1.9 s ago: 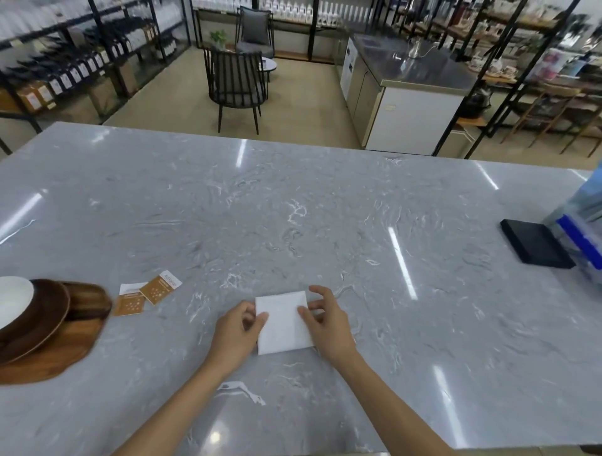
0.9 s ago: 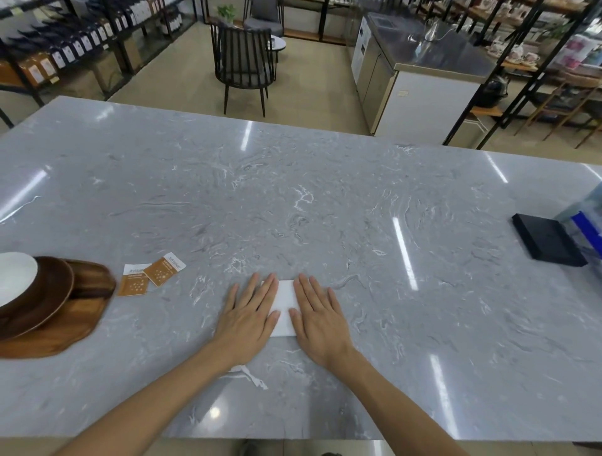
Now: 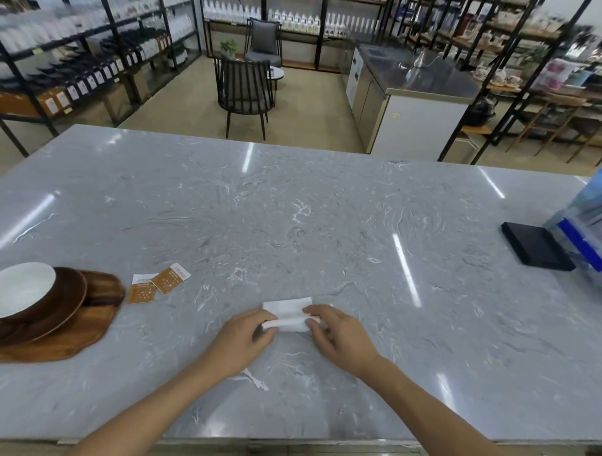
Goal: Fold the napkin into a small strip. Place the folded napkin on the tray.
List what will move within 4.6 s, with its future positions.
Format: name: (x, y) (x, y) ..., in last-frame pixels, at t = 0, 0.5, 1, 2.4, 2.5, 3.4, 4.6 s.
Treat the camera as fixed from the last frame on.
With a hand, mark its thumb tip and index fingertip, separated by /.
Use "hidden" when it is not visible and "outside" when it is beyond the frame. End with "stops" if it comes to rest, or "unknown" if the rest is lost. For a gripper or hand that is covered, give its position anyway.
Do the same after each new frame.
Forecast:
white paper napkin: (288, 316) (287, 316) (286, 319) (288, 339) (273, 346) outside outside
left hand: (273, 329)/(277, 328) (268, 314)/(269, 289) (272, 313)/(269, 312) (271, 339)/(260, 332) (254, 342)/(243, 331) outside outside
right hand: (309, 323)/(307, 310) (305, 306)/(307, 290) (302, 321)/(303, 304) (292, 358)/(297, 346) (284, 357)/(282, 351) outside outside

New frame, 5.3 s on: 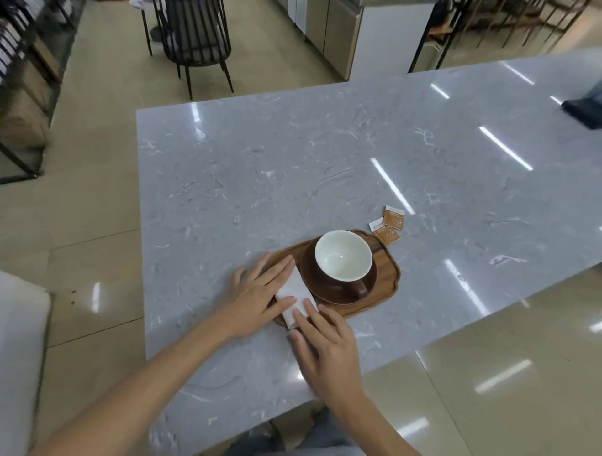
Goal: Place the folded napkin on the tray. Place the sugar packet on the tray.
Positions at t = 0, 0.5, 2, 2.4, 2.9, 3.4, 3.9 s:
brown and white sugar packet: (393, 218) (393, 218) (394, 214) (397, 210) (396, 198) (387, 204) (398, 218)
brown and white sugar packet: (384, 231) (384, 231) (384, 231) (384, 231) (384, 231) (383, 234) (420, 218)
left hand: (292, 296)/(292, 260) (294, 292)/(295, 256) (396, 215)/(379, 204) (390, 208)/(382, 201) (399, 198)/(399, 192) (386, 207)/(390, 195) (396, 221)/(401, 210)
right hand: (293, 334)/(297, 311) (292, 322)/(298, 305) (396, 220)/(396, 205) (405, 215)/(398, 203) (408, 207)/(404, 188) (388, 239)/(381, 219) (421, 212)/(421, 210)

